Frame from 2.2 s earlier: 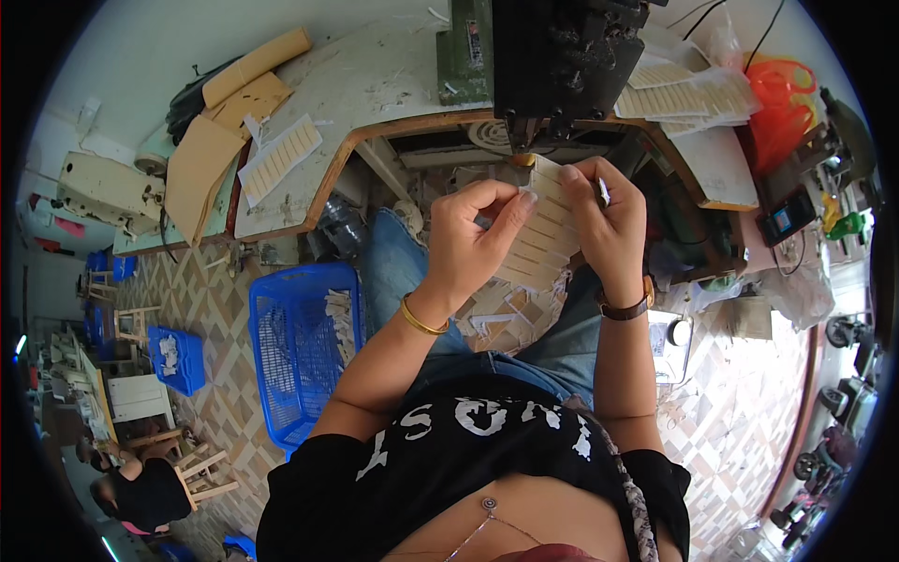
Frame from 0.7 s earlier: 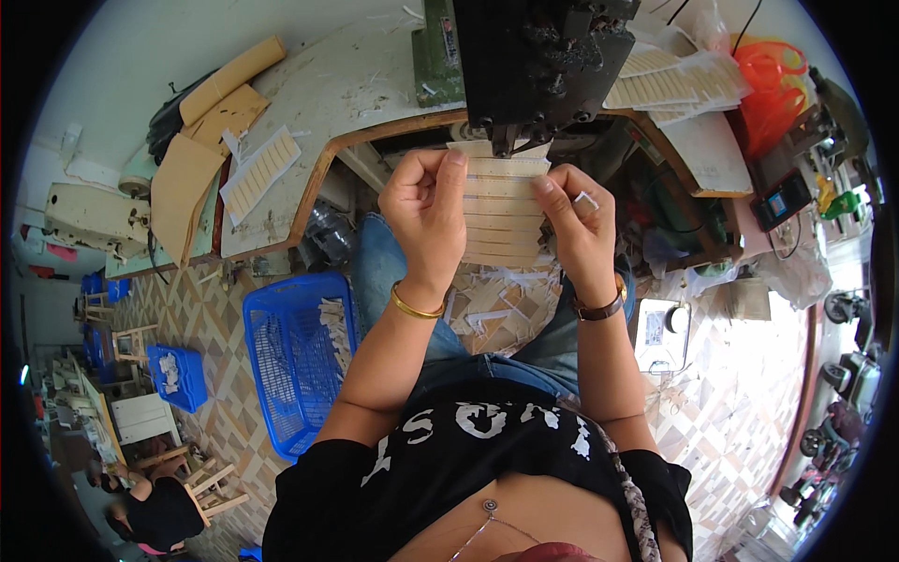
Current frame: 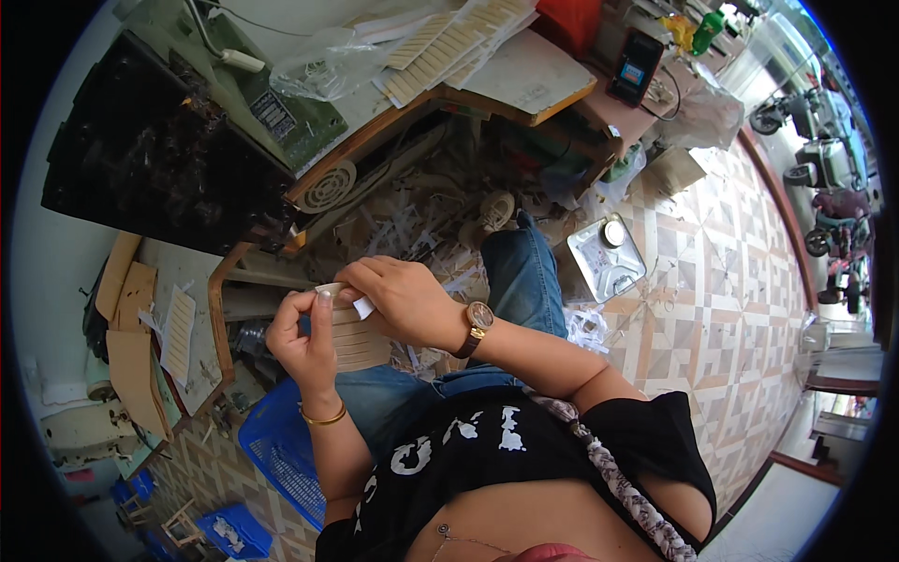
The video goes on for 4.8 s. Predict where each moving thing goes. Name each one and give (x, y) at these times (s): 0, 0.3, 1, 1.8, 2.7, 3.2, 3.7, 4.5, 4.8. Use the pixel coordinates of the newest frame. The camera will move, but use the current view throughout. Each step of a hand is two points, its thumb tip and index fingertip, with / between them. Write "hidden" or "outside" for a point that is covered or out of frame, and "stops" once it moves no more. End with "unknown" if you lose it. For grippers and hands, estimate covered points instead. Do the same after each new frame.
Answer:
beige sheet of joined strips: (354, 330) (367, 326) (350, 288) (348, 284) (342, 280) (342, 292) (345, 284) (351, 270) (351, 260)
bunch of beige strips: (362, 306) (369, 280) (354, 214) (393, 165) (360, 197) (358, 232) (354, 212) (365, 186) (360, 176)
left hand: (322, 296)/(321, 303) (340, 299)/(339, 303) (308, 272)/(313, 273) (312, 274)/(313, 278) (301, 267)/(308, 276) (307, 275)/(309, 282) (309, 276)/(314, 284) (321, 259)/(330, 269) (322, 253)/(333, 269)
right hand: (362, 301)/(350, 282) (370, 283)/(384, 275) (331, 236)/(355, 238) (381, 167)/(367, 173) (353, 207)/(349, 216) (343, 242)/(357, 240) (336, 229)/(349, 229) (334, 207)/(345, 217) (325, 200)/(342, 209)

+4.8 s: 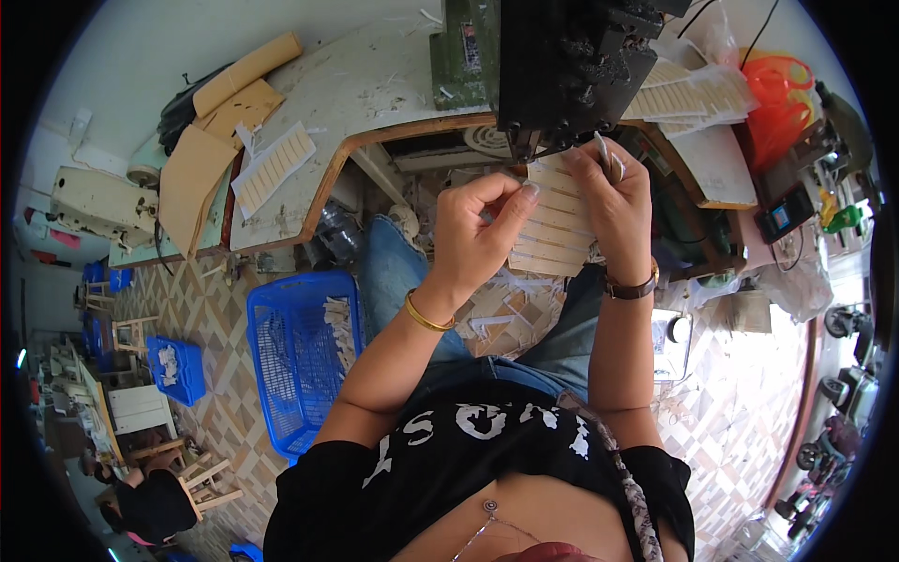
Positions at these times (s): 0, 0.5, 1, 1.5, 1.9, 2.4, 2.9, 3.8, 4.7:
beige sheet of joined strips: (553, 216) (546, 217) (528, 208) (489, 207) (503, 261) (553, 219) (533, 211) (453, 232) (560, 212)
bunch of beige strips: (610, 157) (599, 151) (610, 150) (575, 197) (561, 236) (611, 165) (589, 146) (577, 240) (611, 156)
left hand: (535, 192)/(527, 211) (520, 187)/(514, 211) (505, 155)/(506, 171) (449, 158)/(452, 170) (510, 202)/(505, 206) (533, 187)/(529, 193) (507, 174)/(505, 190) (430, 184)/(430, 194) (528, 178)/(526, 194)
right hand: (569, 152)/(572, 170) (559, 148)/(559, 156) (589, 131)/(569, 144) (522, 189)/(557, 219) (530, 224)/(532, 218) (571, 158)/(568, 180) (541, 146)/(540, 158) (543, 196)/(541, 194) (576, 163)/(574, 173)

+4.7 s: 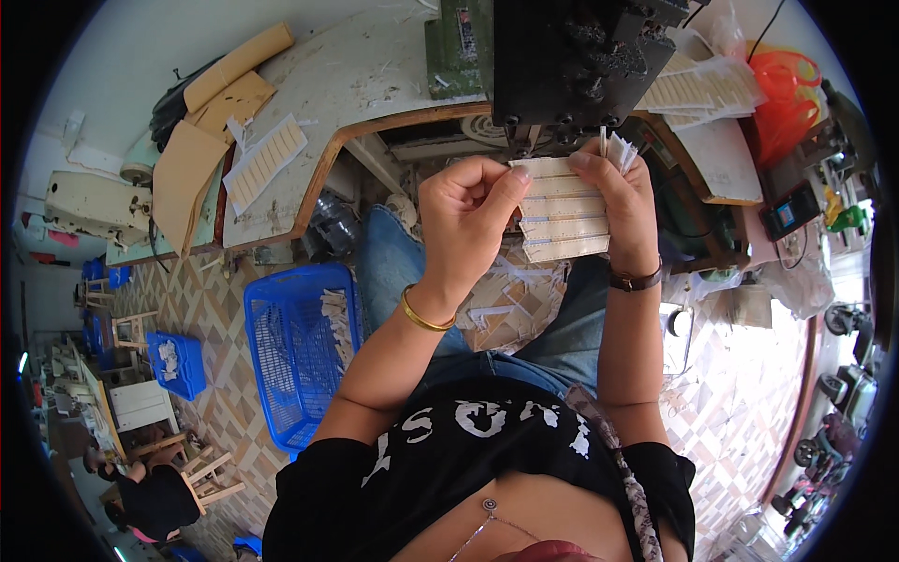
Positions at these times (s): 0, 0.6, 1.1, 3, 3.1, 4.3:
beige sheet of joined strips: (562, 209) (526, 235) (567, 202) (561, 195) (560, 195) (486, 179)
bunch of beige strips: (617, 150) (590, 216) (627, 154) (615, 153) (614, 153) (583, 182)
left hand: (528, 174)/(525, 190) (516, 199)/(506, 202) (542, 178)/(536, 189) (536, 180)/(531, 187) (535, 179)/(530, 187) (443, 154)/(449, 163)
right hand: (579, 157)/(577, 168) (553, 204)/(555, 210) (585, 154)/(579, 163) (581, 150)/(570, 164) (580, 148)/(569, 162) (519, 181)/(552, 192)

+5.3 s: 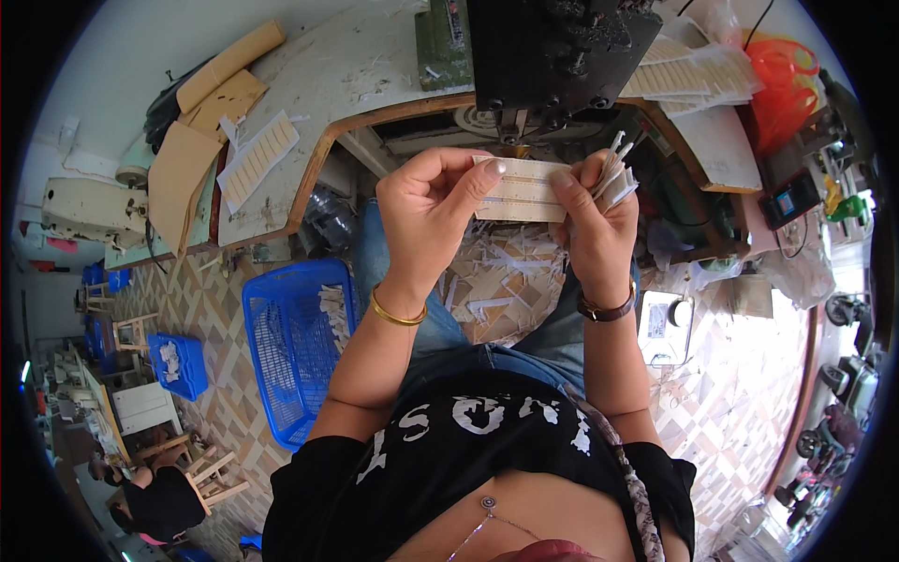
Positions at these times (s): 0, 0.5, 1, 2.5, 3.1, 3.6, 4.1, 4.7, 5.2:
beige sheet of joined strips: (521, 190) (494, 179) (488, 221) (511, 161) (494, 212) (548, 162) (528, 153) (518, 148) (438, 169)
bunch of beige strips: (614, 180) (593, 163) (562, 223) (618, 164) (548, 226) (609, 157) (589, 132) (624, 156) (554, 220)
left hand: (495, 164)/(490, 166) (471, 151)/(467, 172) (470, 195)/(465, 201) (475, 139)/(474, 152) (466, 187)/(460, 193) (527, 171)/(529, 181) (509, 162)/(511, 176) (476, 137)/(476, 140) (403, 172)/(402, 174)
right hand: (558, 179)/(580, 185) (538, 159)/(562, 164) (528, 198)/(540, 193) (562, 158)/(581, 162) (518, 201)/(529, 185) (566, 156)/(565, 165) (549, 134)/(547, 138) (562, 161)/(589, 160) (520, 216)/(549, 219)

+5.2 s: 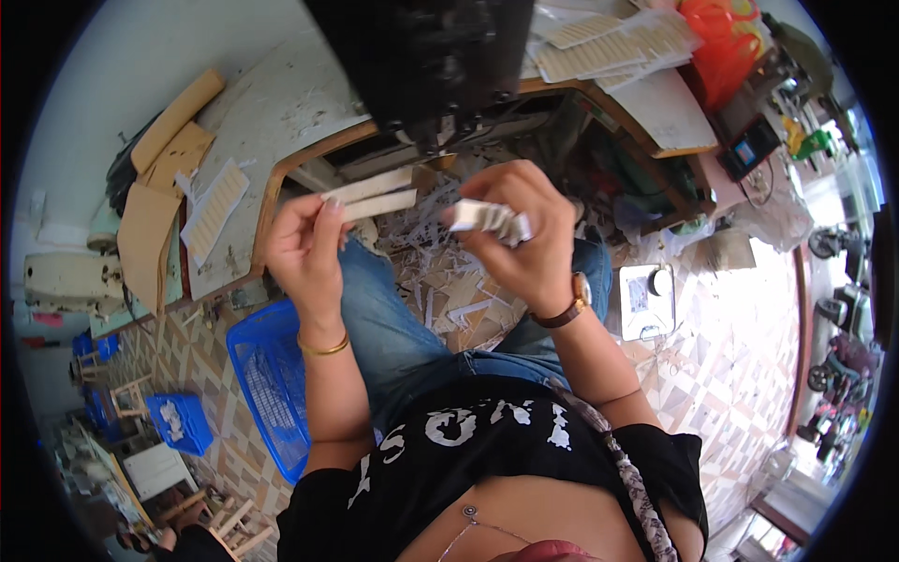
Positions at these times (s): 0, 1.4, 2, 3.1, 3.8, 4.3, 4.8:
bunch of beige strips: (492, 221) (503, 207) (539, 215) (566, 143) (548, 127) (512, 154) (477, 224)
beige strip with white backing: hidden hidden (470, 226) (475, 163) (453, 159) (369, 188) (428, 240)
left hand: (339, 203)/(339, 206) (432, 238)/(434, 237) (446, 217)/(447, 200) (445, 167)/(454, 180) (415, 168)/(425, 183) (324, 204)/(340, 216) (431, 245)/(433, 239)
right hand: (457, 224)/(485, 221) (472, 224)/(465, 234) (498, 227)/(489, 230) (516, 154)/(513, 153) (497, 149)/(490, 133) (454, 169)/(454, 173) (448, 245)/(440, 246)

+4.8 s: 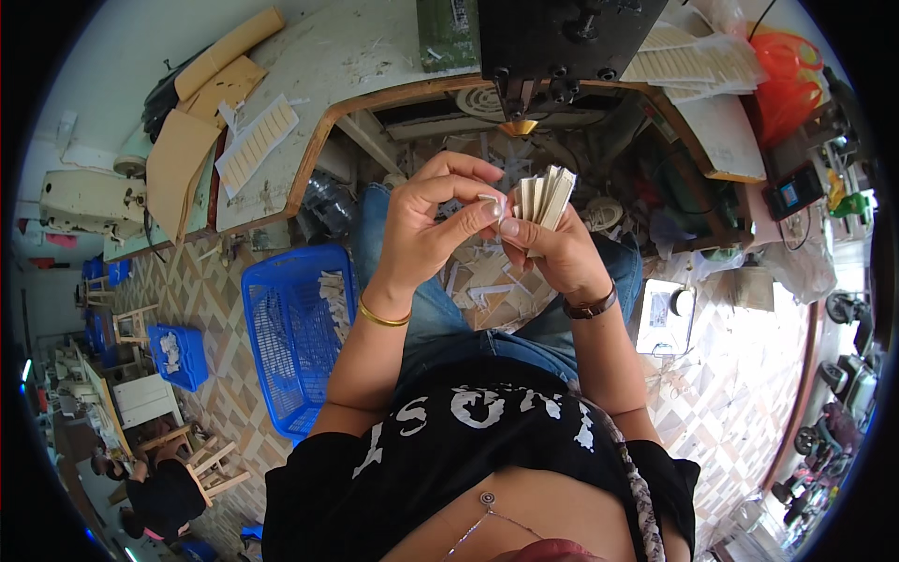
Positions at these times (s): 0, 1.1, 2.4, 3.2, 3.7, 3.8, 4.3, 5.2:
bunch of beige strips: (542, 200) (642, 166) (598, 156) (590, 184) (598, 191) (602, 191) (637, 145) (630, 114)
beige strip with white backing: (492, 204) (485, 141) (381, 176) (417, 180) (468, 198) (457, 188) (466, 152) (458, 157)
beige strip with white backing: hidden (556, 150) (436, 173) (437, 239) (475, 202) (466, 191) (476, 156) (469, 161)
beige strip with white backing: hidden hidden hidden (534, 192) (542, 205) (538, 192) (553, 141) (539, 130)
left hand: (495, 209)/(497, 204) (531, 137)/(518, 162) (389, 146)/(392, 162) (465, 180)/(454, 188) (526, 190)/(519, 195) (518, 173)/(511, 181) (524, 130)/(517, 148) (514, 134)/(510, 152)
right hand: (511, 214)/(500, 213) (592, 162)/(584, 159) (557, 152)/(539, 155) (547, 189)/(536, 178) (557, 197)/(536, 182) (559, 193)/(542, 185) (585, 139)/(575, 140) (574, 117)/(564, 116)

